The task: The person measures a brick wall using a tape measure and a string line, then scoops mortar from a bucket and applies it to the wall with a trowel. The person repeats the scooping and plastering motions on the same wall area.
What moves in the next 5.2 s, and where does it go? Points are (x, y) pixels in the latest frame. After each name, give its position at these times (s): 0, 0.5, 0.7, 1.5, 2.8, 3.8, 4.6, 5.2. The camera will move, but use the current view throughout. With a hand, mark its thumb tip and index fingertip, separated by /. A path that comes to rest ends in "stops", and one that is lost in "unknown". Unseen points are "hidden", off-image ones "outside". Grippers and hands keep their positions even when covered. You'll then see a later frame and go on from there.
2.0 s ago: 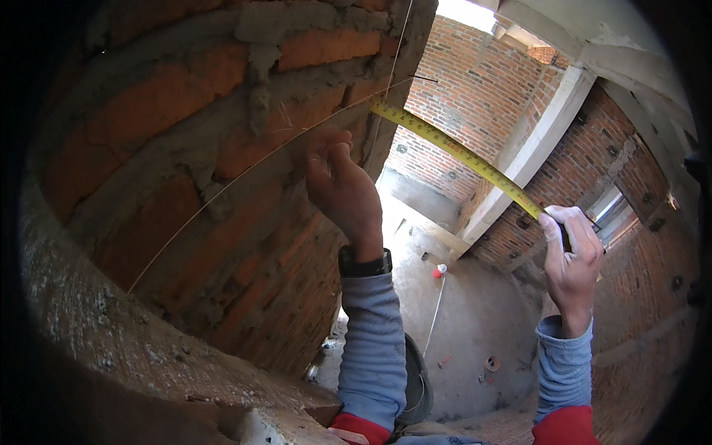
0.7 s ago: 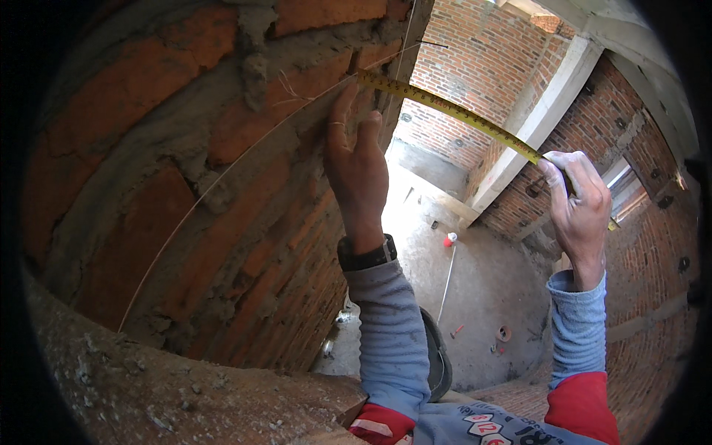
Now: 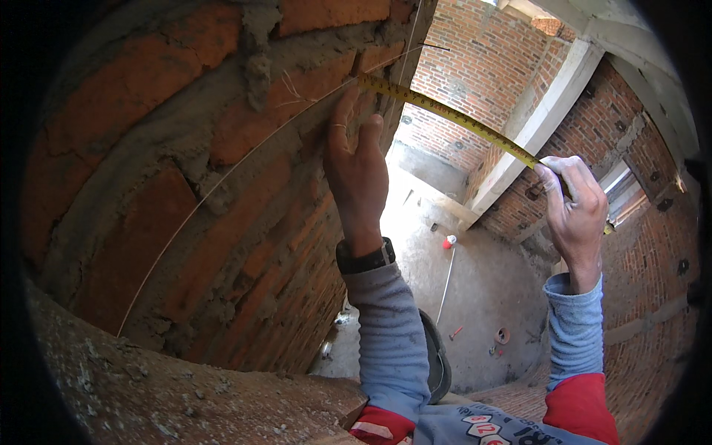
yellow measuring tape: (465, 122) (465, 121) (465, 121) hidden (463, 120) (463, 120) (466, 122) (472, 59)
thin white string line: (243, 159) (243, 159) (243, 159) (243, 159) (243, 159) (243, 159) (243, 159) (271, 143)
left hand: (372, 117)/(354, 91) (372, 115)/(354, 89) (373, 116)/(355, 88) (372, 116)/(353, 88) (372, 117)/(354, 89) (372, 116)/(354, 88) (372, 115)/(354, 90) (306, 119)/(305, 121)

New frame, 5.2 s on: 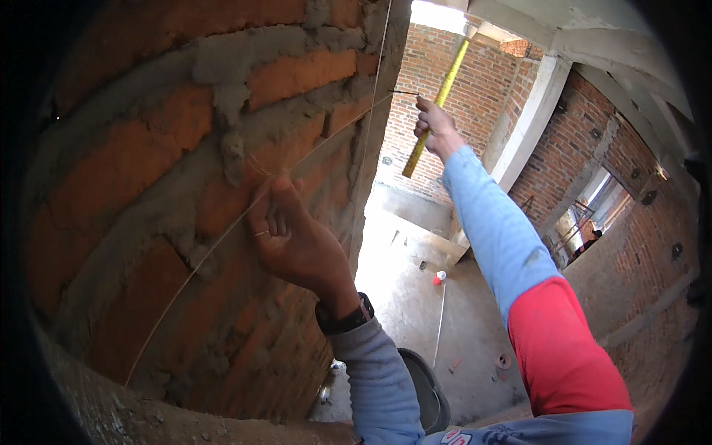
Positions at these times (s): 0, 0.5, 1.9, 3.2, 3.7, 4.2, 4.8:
yellow measuring tape: (442, 96) (424, 81) (420, 80) (443, 165) (439, 165) (434, 163) (433, 163)
thin white string line: (250, 208) (254, 212) (252, 219) (229, 223) stops
left hand: (282, 179)/(282, 180) (289, 177)/(286, 175) (295, 176)/(288, 174) (350, 166)/(330, 148) (353, 168)/(331, 149) stops
right hand: (417, 96)/(420, 106) (399, 85)/(403, 91) (394, 83)/(399, 89) (524, 206)/(526, 200) (520, 202)/(523, 194) (515, 198)/(518, 189) (513, 196)/(516, 187)

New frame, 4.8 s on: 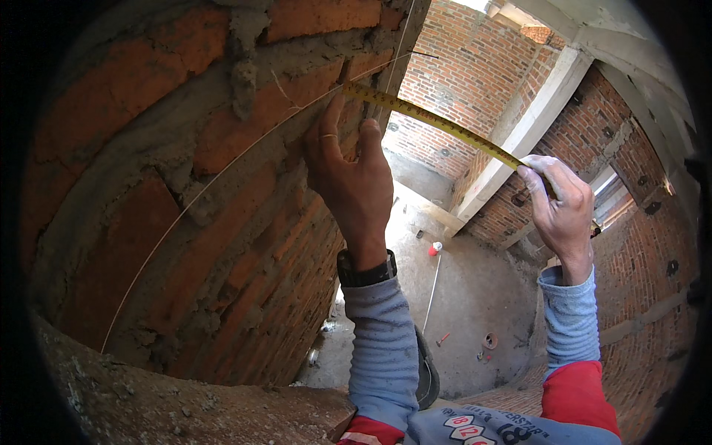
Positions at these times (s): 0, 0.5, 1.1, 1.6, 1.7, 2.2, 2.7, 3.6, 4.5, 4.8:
yellow measuring tape: (447, 126) (447, 126) (446, 126) (446, 126) (446, 125) (446, 125) (445, 125) (444, 124) (445, 124) (482, 107)
left hand: (368, 123)/(342, 99) (367, 125)/(340, 100) (367, 125)/(343, 101) (367, 125)/(341, 101) (367, 125)/(341, 101) (365, 126)/(341, 102) (366, 128)/(341, 103) (364, 129)/(340, 105) (363, 130)/(341, 106) (337, 116)/(315, 109)
right hand: (525, 170)/(528, 161) (524, 169)/(527, 162) (525, 168)/(528, 160) (524, 168)/(528, 161) (525, 168)/(529, 161) (525, 168)/(529, 160) (525, 167)/(529, 159) (524, 165)/(528, 158) (523, 164)/(527, 158) (541, 160)/(538, 155)

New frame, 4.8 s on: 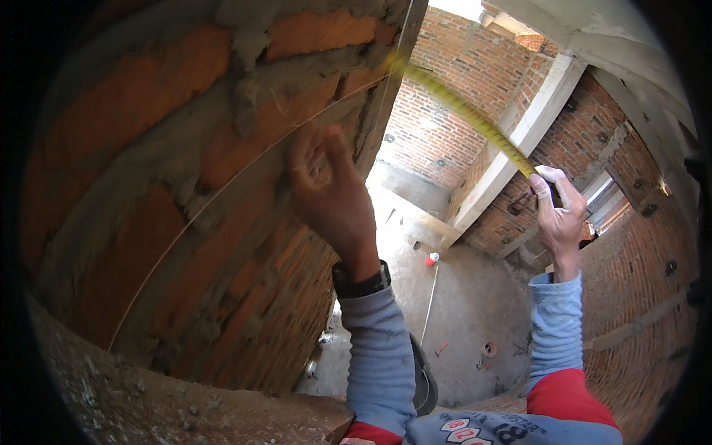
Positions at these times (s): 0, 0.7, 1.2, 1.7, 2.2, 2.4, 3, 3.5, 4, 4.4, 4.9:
yellow measuring tape: (476, 120) (442, 60) (438, 67) (429, 67) (430, 66) (429, 67) (428, 66) (458, 76) (473, 120) (448, 139) (443, 140)
thin white string line: (236, 176) (258, 174) (259, 178) (258, 185) (258, 187) (257, 189) (258, 189) (258, 183) (233, 185) stops
left hand: (333, 133)/(311, 126) (296, 138)/(289, 140) (301, 141)/(301, 147) (306, 140)/(297, 151) (304, 143)/(304, 149) (304, 142)/(302, 149) (305, 142)/(303, 146) (301, 145)/(295, 149) (343, 137)/(325, 129) (371, 142)/(341, 112) (370, 145)/(340, 114)
right hand: (535, 171)/(532, 167) (419, 64)/(420, 70) (410, 63)/(405, 66) (404, 63)/(401, 69) (404, 60)/(405, 68) (405, 61)/(406, 67) (406, 65)/(406, 70) (449, 64)/(432, 81) (537, 180)/(535, 179) (525, 181)/(528, 174) (519, 181)/(523, 173)

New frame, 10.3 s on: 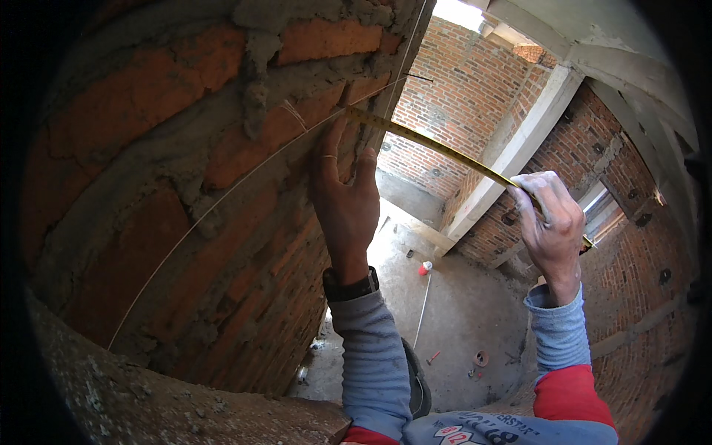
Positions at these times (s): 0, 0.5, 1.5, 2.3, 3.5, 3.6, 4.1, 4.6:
yellow measuring tape: (442, 148) (441, 148) (442, 153) (540, 99) (435, 76) stops
thin white string line: (235, 186) (235, 186) (235, 186) (235, 186) (264, 175) stops
left hand: (367, 152)/(341, 120) (366, 152)/(342, 120) (368, 155)/(343, 123) (322, 138)/(314, 134) (307, 141)/(302, 139) stops
right hand: (516, 188)/(522, 181) (516, 188)/(521, 181) (517, 193)/(521, 186) (546, 159)/(538, 157) (409, 73)/(414, 78) stops

